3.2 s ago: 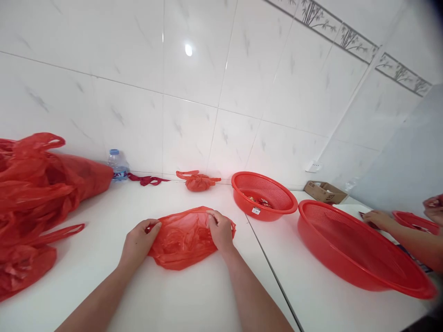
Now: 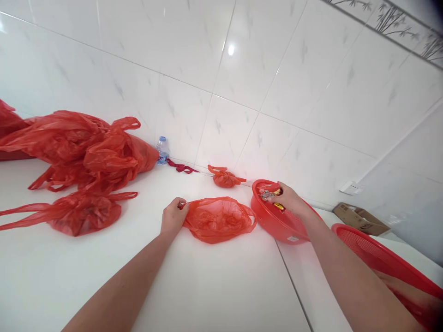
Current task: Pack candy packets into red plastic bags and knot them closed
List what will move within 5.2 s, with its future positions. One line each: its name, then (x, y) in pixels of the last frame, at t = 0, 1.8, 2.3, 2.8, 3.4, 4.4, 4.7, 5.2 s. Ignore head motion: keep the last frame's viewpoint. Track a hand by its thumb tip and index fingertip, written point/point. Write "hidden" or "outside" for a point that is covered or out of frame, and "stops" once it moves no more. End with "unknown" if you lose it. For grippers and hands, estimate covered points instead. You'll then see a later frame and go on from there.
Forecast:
red plastic bag: (218, 220) (215, 222) (215, 223) (212, 223) (213, 222) (226, 230) (226, 230) (228, 216)
small red candy packet: hidden hidden (271, 203) (232, 207) (226, 211) hidden hidden hidden
left hand: (187, 205)/(186, 205) (188, 205)/(188, 206) (187, 205)/(188, 206) (187, 206)/(187, 206) (187, 206)/(184, 202) (191, 191)/(180, 164) (204, 219)/(198, 199) (213, 198)/(212, 194)

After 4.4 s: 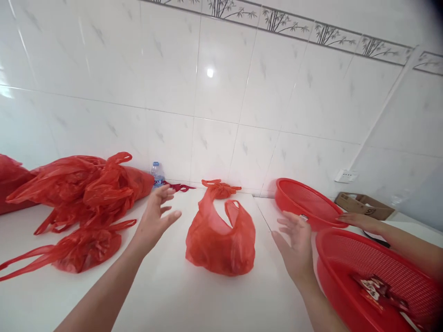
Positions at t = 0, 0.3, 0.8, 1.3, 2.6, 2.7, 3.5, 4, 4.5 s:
red plastic bag: (220, 240) (220, 240) (222, 226) (220, 238) (222, 250) (222, 251) (225, 250) stops
left hand: (180, 208)/(169, 186) (198, 233)/(193, 214) (206, 211)/(206, 208) (199, 215)/(208, 218) (215, 222)/(216, 216) (215, 222)/(213, 215) (221, 228)/(223, 228) (223, 237)/(229, 237) (215, 234)/(228, 226)
right hand: (275, 231)/(289, 212) (244, 237)/(253, 212) (242, 211)/(236, 208) (246, 212)/(229, 218) (222, 227)/(218, 220) (221, 233)/(218, 218) (226, 230)/(224, 227) (229, 226)/(226, 226) (231, 221)/(225, 218)

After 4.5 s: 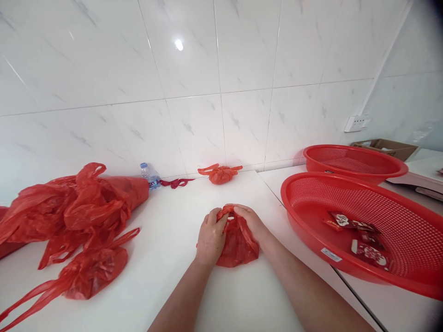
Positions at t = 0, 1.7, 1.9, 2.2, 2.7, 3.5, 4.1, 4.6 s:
red plastic bag: (236, 243) (139, 257) (100, 269) (42, 289) (45, 303) stops
left hand: (221, 226)/(233, 214) (110, 264)/(114, 249) unknown
right hand: (234, 209)/(228, 207) (233, 215)/(233, 220) (234, 210)/(234, 215) (249, 199)/(249, 207) (251, 197)/(252, 208) (251, 197)/(253, 210) (242, 197)/(243, 208) (225, 206)/(230, 217)

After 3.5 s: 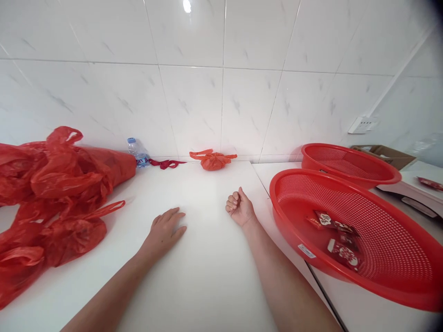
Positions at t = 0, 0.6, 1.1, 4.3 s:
left hand: (182, 227)/(185, 217) (197, 206)/(195, 193) (149, 174)/(145, 159) (203, 206)/(200, 186)
right hand: (239, 187)/(238, 200) (229, 186)/(228, 197) (210, 192)/(214, 204) (237, 196)/(239, 198)

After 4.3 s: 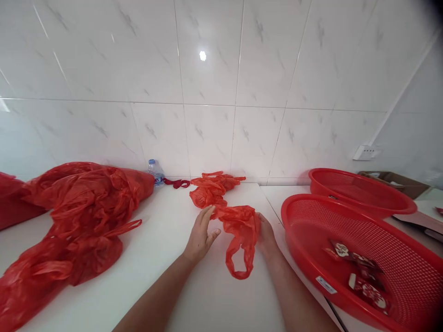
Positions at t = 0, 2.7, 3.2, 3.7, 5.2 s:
red plastic bag: (239, 232) (227, 233) (222, 239) (224, 244) (231, 240)
left hand: (218, 228)/(216, 208) (209, 234)/(209, 232) (218, 238)/(226, 227) (211, 245)/(212, 232) (201, 222)/(192, 212)

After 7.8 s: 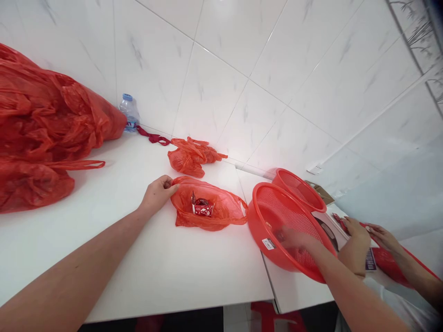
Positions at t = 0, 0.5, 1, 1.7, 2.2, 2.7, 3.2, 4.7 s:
dark red candy packet: hidden hidden (271, 190) (214, 203) stops

